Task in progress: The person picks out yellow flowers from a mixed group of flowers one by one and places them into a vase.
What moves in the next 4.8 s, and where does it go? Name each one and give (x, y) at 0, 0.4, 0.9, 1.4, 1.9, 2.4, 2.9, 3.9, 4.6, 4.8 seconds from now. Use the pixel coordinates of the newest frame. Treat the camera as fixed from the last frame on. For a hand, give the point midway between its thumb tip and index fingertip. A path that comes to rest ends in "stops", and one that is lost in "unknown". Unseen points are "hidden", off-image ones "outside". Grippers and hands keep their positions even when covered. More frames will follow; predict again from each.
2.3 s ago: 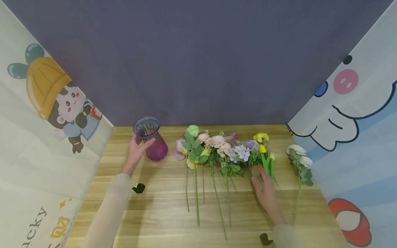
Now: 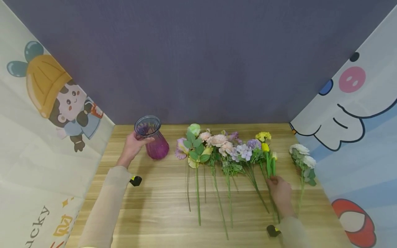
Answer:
bright yellow tulip: (269, 167) (271, 162) (273, 150) (270, 137) (264, 127) (256, 119) (248, 115) (235, 113) (223, 108) (217, 106)
right hand: (273, 181) (273, 175) (273, 164) (269, 151) (261, 142) (252, 134) (242, 127) (220, 118) (208, 111) (204, 109)

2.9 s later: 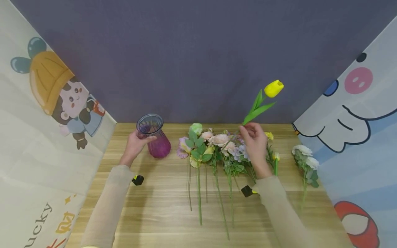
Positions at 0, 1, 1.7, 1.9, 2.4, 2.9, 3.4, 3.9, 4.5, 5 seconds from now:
bright yellow tulip: (252, 115) (238, 113) (226, 108) (220, 105) (208, 104) (197, 103) (186, 103) (177, 108) (176, 111) (179, 114)
right hand: (245, 127) (223, 118) (211, 111) (206, 109) (195, 107) (186, 108) (178, 110) (171, 115) stops

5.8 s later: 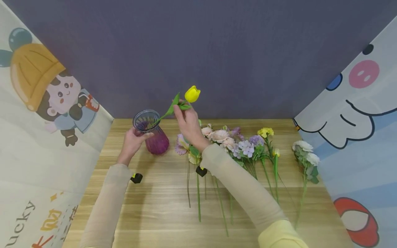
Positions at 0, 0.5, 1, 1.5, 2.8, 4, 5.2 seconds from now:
bright yellow tulip: (174, 107) (168, 110) (162, 116) stops
right hand: (175, 104) (175, 104) (168, 111) (169, 113) (192, 118) (240, 129) (271, 147)

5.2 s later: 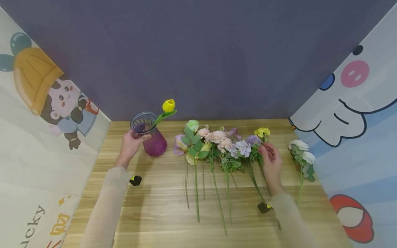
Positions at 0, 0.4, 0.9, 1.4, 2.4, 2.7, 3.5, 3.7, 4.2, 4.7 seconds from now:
pale yellow tulip: (269, 165) (269, 165) (269, 165) (269, 165) (268, 165) (269, 165) (270, 164) (271, 161) (271, 153) (261, 141)
right hand: (267, 146) (270, 153) (274, 159) (276, 164) (275, 168) (276, 168) (280, 165) (282, 162) (284, 154) (282, 148)

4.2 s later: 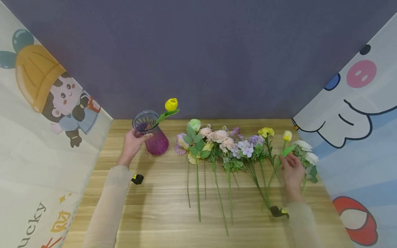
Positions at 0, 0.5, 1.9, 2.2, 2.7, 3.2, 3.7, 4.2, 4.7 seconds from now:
pale yellow tulip: (282, 158) (279, 149) hidden (246, 125) (237, 117) (226, 113) (219, 105) (212, 99) (200, 98)

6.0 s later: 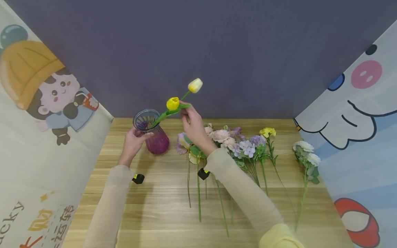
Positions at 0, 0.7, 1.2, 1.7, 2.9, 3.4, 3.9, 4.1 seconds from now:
pale yellow tulip: (178, 105) (171, 112) (165, 113) (164, 114) (156, 115) stops
right hand: (181, 107) (174, 114) (168, 118) (165, 120) (182, 122) (197, 125) (209, 128) (215, 130)

